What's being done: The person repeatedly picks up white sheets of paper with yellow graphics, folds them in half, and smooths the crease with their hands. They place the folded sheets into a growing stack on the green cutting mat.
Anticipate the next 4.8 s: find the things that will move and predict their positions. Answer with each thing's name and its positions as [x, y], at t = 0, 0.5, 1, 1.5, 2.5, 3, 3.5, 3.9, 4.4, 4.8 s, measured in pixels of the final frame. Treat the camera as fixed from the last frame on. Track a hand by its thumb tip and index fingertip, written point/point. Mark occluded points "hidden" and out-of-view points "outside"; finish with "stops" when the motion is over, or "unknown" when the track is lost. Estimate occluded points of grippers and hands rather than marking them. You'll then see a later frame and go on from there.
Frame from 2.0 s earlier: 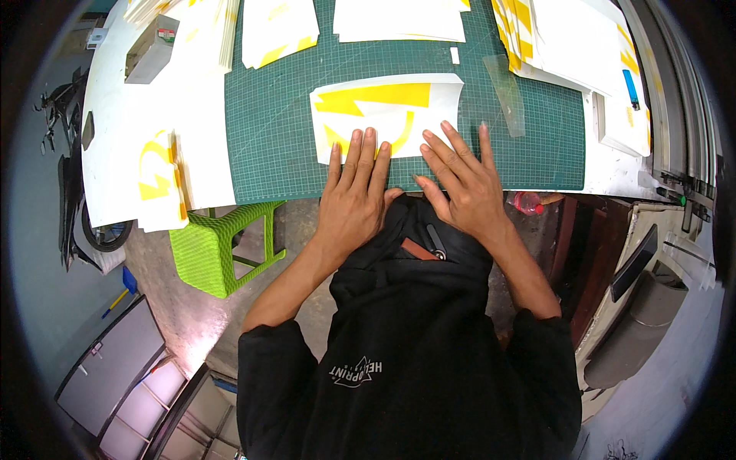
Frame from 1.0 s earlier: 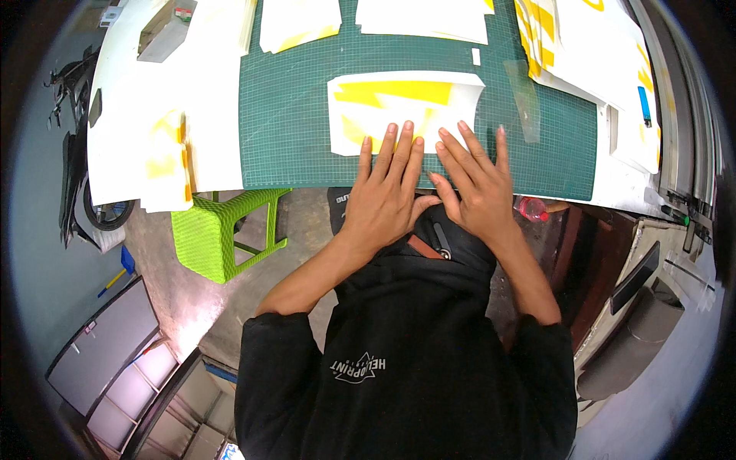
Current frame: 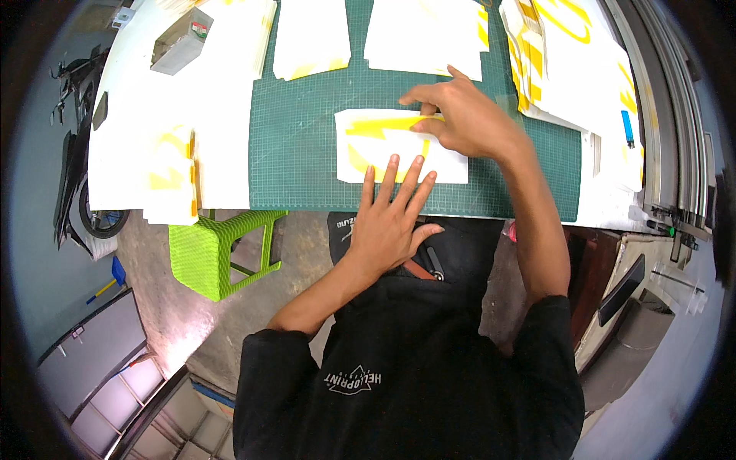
left hand: [440, 230]/[431, 174] [439, 233]/[422, 188] [440, 234]/[423, 188] [395, 194]/[397, 154] [419, 221]/[402, 166] [429, 234]/[407, 174] [428, 234]/[410, 170] [430, 234]/[412, 175] stops
right hand: [419, 123]/[408, 100] [409, 187]/[409, 147] [406, 172]/[415, 125] [415, 155]/[415, 123] [400, 133]/[394, 100] [378, 135]/[376, 124] [379, 117]/[381, 109] [375, 127]/[368, 112] [375, 117]/[372, 109] [376, 116]/[373, 108]

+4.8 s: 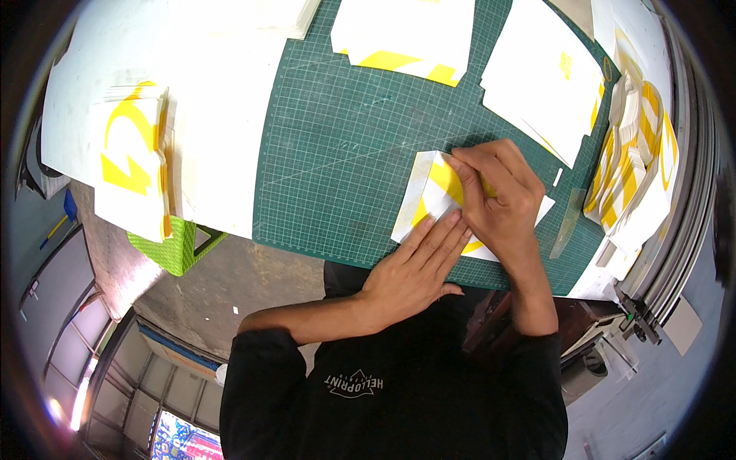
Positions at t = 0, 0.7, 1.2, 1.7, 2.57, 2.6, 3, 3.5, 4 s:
clear plastic creasing strip: [568, 222] [568, 222] [568, 222] [568, 222] [568, 222] [568, 222] [565, 210] [467, 185] [463, 236]
left hand: [457, 291]/[459, 231] [443, 247]/[452, 222] [430, 231]/[435, 175] [422, 222]/[431, 161] [421, 218]/[425, 158] [419, 217]/[423, 157] [421, 215]/[427, 148] [429, 228]/[428, 146] [430, 227]/[426, 147]
right hand: [457, 161]/[459, 154] [446, 156]/[465, 157] [445, 149]/[475, 145] [417, 235]/[441, 186] [415, 259]/[460, 213] [431, 259]/[475, 218] [558, 209]/[571, 210] [456, 184]/[461, 185] [470, 234]/[474, 234]

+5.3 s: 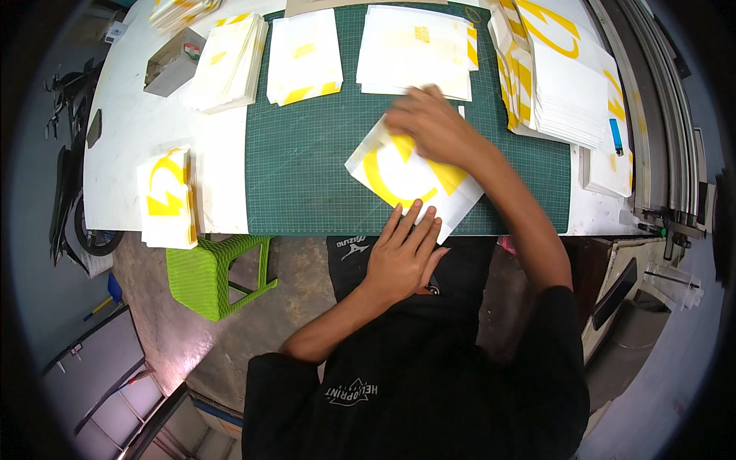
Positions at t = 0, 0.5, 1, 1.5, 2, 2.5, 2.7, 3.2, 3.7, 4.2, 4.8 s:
folded white paper bag with yellow logo: [415, 175] [405, 179] [443, 220] [399, 161] [303, 60] stops
clear plastic creasing strip: [403, 121] [364, 170] [481, 142] [545, 168] stops
white paper sheet with yellow graphics: [417, 49] [417, 49] [417, 49] [417, 49] [417, 49] [414, 83] [402, 146] [398, 156] [398, 155] [419, 182] [442, 191]
white paper sheet with yellow graphics: hidden hidden hidden hidden hidden [415, 41] [412, 81] [416, 90] stops
left hand: [440, 253]/[436, 223] [451, 264]/[440, 224] [428, 249]/[437, 227] [394, 207]/[381, 175] [290, 86]/[261, 63] [337, 96]/[321, 76] [360, 165]/[358, 140] [390, 239]/[376, 210] [392, 238]/[378, 210] [356, 169]/[357, 153] [372, 170]/[376, 156]
right hand: [410, 134]/[403, 135] [384, 170]/[371, 169] [485, 150]/[482, 123] [428, 195]/[432, 176] [431, 121]/[437, 91] [421, 136]/[414, 124] [411, 209]/[405, 194] [483, 171]/[501, 156] [439, 135]/[456, 130] [477, 174]/[493, 156] [510, 184]/[513, 179]

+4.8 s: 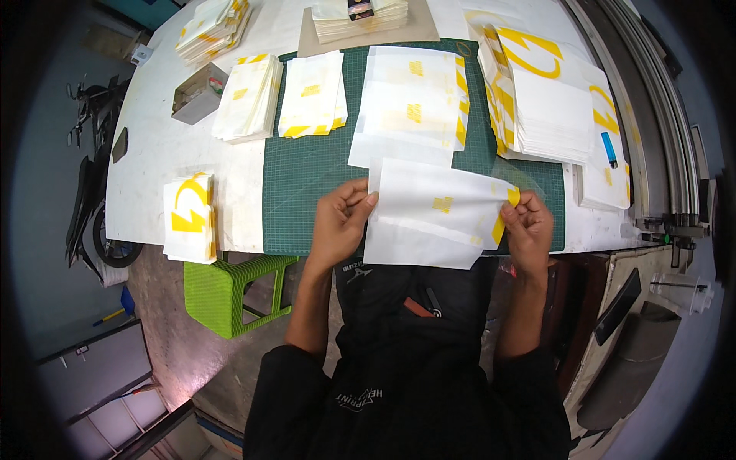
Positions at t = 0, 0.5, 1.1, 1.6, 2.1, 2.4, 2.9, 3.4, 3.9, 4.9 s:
white paper sheet with yellow graphics: [435, 214] [437, 217] [442, 207] [442, 208] [434, 204] [429, 202] [426, 196] [401, 199] [409, 217] [400, 248]
left hand: [374, 196]/[378, 185] [391, 224]/[393, 195] [363, 195]/[351, 169] [397, 235]/[390, 199] [388, 237]/[388, 214] [382, 240]/[381, 217] [375, 235]/[379, 222] [362, 241]/[373, 234] [378, 252]/[381, 246] [349, 251]/[346, 248]
right hand: [501, 206]/[504, 201] [471, 224]/[470, 203] [488, 214]/[485, 185] [480, 209]/[490, 176] [474, 235]/[475, 217] [474, 238]/[475, 218] [474, 232]/[477, 219] [449, 237]/[447, 230] [416, 251]/[417, 245] [440, 252]/[447, 248]

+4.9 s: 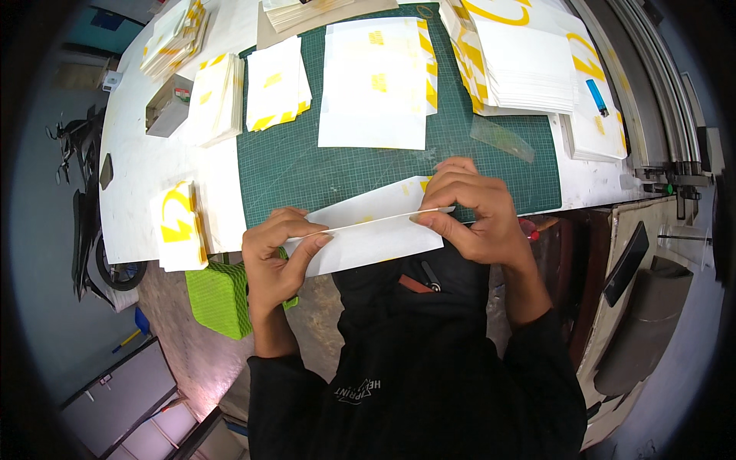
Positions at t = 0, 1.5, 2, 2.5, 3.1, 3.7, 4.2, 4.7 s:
white paper sheet with yellow graphics: [370, 224] [382, 165] [385, 170] [389, 170] [388, 168] [381, 168] [383, 169] [419, 228]
left hand: [326, 235]/[321, 232] [366, 230]/[372, 204] [411, 246]/[389, 207] [375, 248]/[352, 215] [368, 244]/[353, 214] [373, 239]/[356, 212] [399, 239]/[387, 209] [379, 262]/[382, 251]
right hand: [420, 223]/[427, 218] [444, 216]/[435, 200] [430, 229]/[431, 204] [433, 227]/[433, 205] [373, 233]/[373, 210] [410, 221]/[413, 196] [420, 223]/[423, 198] [484, 241]/[514, 179]

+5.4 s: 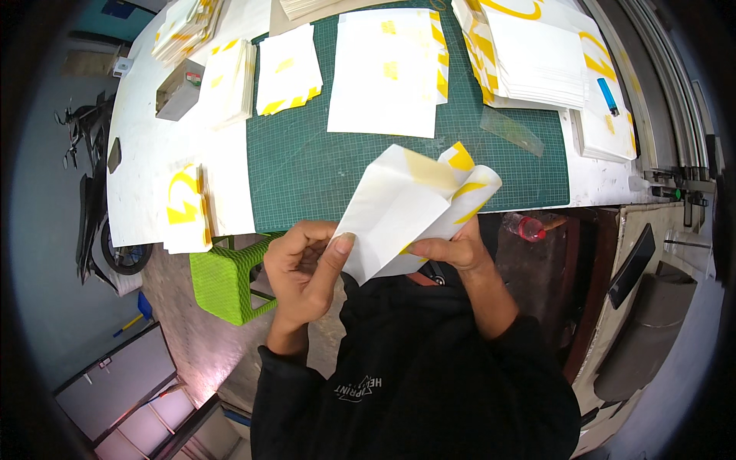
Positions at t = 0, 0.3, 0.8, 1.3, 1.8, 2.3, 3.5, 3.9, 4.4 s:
white paper sheet with yellow graphics: [412, 207] [393, 191] [388, 192] [389, 185] [397, 159] [402, 155] [403, 154] [402, 156] [401, 160]
left hand: [346, 239]/[344, 233] [325, 222]/[323, 217] [322, 203]/[323, 201] [327, 199]/[328, 195] [346, 171]/[343, 173] [354, 168]/[353, 158] [354, 169]/[357, 117] [381, 210]/[380, 177] [391, 203]/[387, 161]
right hand: [412, 246]/[411, 184] [411, 224]/[419, 168] [445, 203]/[458, 173] [423, 196]/[444, 153] [452, 165]/[459, 163] [456, 156]/[457, 153] [457, 166]/[452, 98] [391, 231]/[393, 187] [434, 206]/[441, 168]

